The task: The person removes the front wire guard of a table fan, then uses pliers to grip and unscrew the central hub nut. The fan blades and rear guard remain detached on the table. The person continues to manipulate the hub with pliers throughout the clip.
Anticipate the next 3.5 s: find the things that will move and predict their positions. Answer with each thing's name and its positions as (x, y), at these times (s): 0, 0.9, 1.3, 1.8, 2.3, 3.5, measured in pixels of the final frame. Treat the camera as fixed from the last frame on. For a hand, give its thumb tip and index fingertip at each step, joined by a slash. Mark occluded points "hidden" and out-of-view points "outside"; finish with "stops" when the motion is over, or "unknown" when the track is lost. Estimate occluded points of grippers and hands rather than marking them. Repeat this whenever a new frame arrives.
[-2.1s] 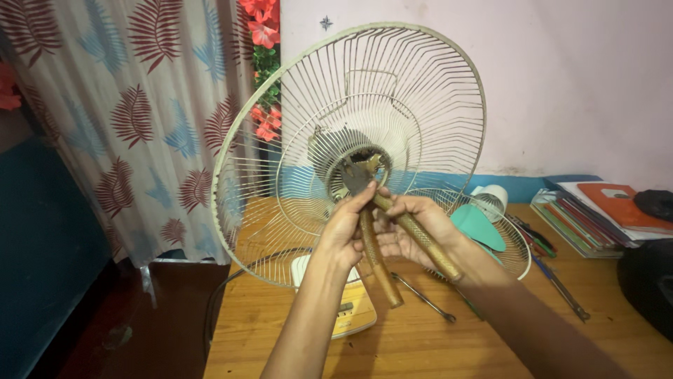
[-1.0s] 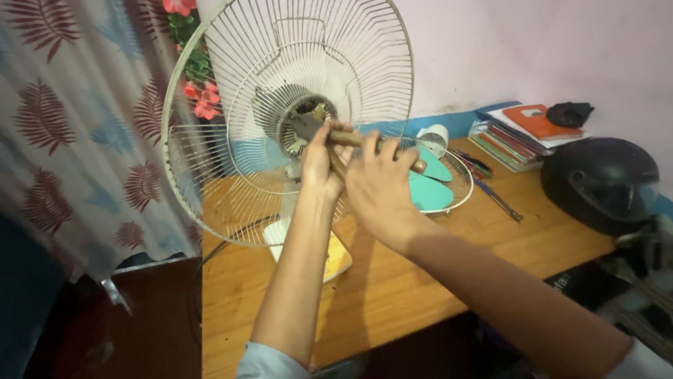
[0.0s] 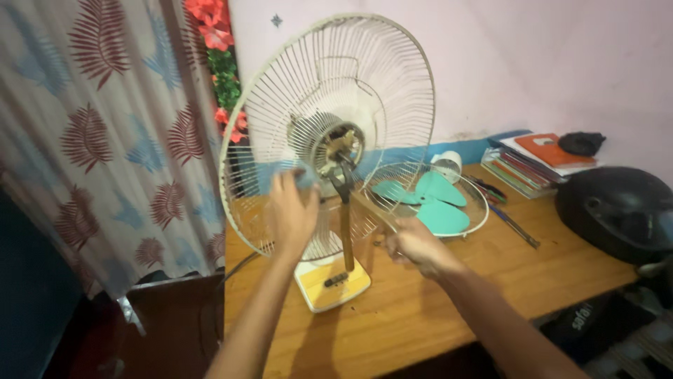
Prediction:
pliers with brown handles: (355, 208) (347, 196) (351, 194) (352, 191) (360, 188) (350, 184)
table fan with white wire guard: (329, 149) (329, 149) (329, 149) (329, 149) (329, 149) (311, 148)
left hand: (316, 185)/(300, 170) (332, 194)/(339, 200) (336, 189)/(345, 194) (338, 189)/(345, 191) (341, 179)/(350, 182) (343, 190)/(350, 160)
right hand: (389, 245)/(377, 234) (380, 212)/(363, 208) (375, 209)/(362, 209) (380, 205)/(365, 205) (387, 187)/(375, 190) (258, 45)/(269, 32)

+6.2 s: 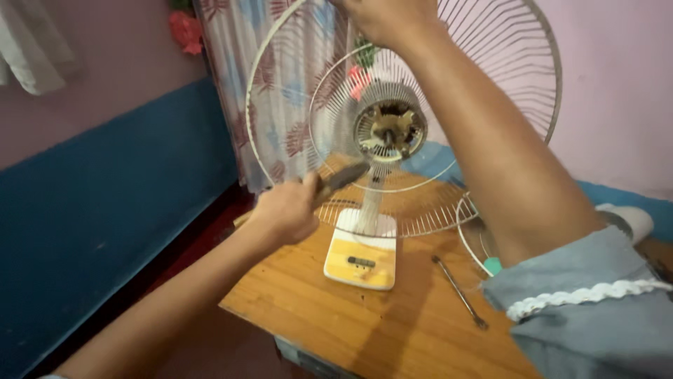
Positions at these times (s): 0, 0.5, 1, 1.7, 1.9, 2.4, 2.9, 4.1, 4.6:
pliers with brown handles: (307, 192) (242, 157) (241, 169) (236, 158) (233, 159) (234, 160) (236, 154) (234, 159) (229, 176)
table fan with white wire guard: hidden (402, 141) (402, 129) (404, 129) (401, 128) (395, 128) (398, 126) (399, 125) (400, 133)
dark hub nut: (389, 137) hidden hidden hidden hidden (407, 124) (418, 143) (423, 161) (408, 243)
left hand: (313, 207)/(311, 185) (261, 158)/(247, 138) (265, 144)/(255, 136) (270, 147)/(262, 139) (268, 146)/(261, 140) (271, 149)/(262, 141) (271, 143)/(264, 136) (272, 145)/(262, 142) (261, 160)/(251, 154)

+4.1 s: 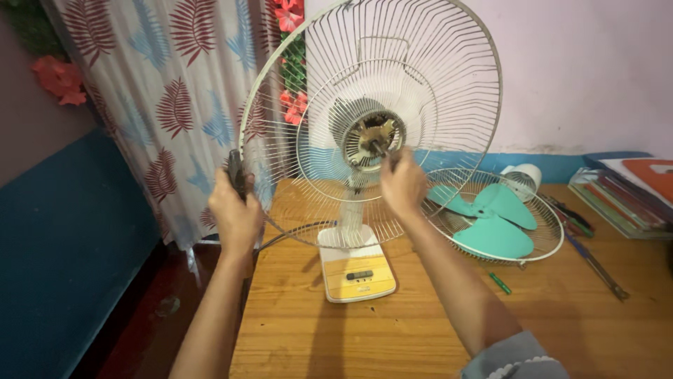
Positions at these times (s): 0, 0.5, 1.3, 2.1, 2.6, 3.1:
pliers with brown handles: (239, 198) (238, 217) (412, 281) (460, 314) (480, 305) (480, 305)
table fan with white wire guard: (368, 133) (369, 140) (369, 140) (371, 173) (374, 146) (374, 146)
dark hub nut: (392, 160) (393, 236) hidden hidden hidden hidden
left hand: (251, 176)/(238, 176) (243, 194)/(231, 191) (417, 278)/(407, 280) (380, 301)/(368, 295) (288, 261)/(287, 258) (254, 202)/(281, 188)
right hand: (383, 159)/(390, 160) (383, 240)/(386, 235) (414, 326)/(413, 293) (462, 336)/(467, 308) (438, 260)/(445, 243) (394, 227)/(421, 203)

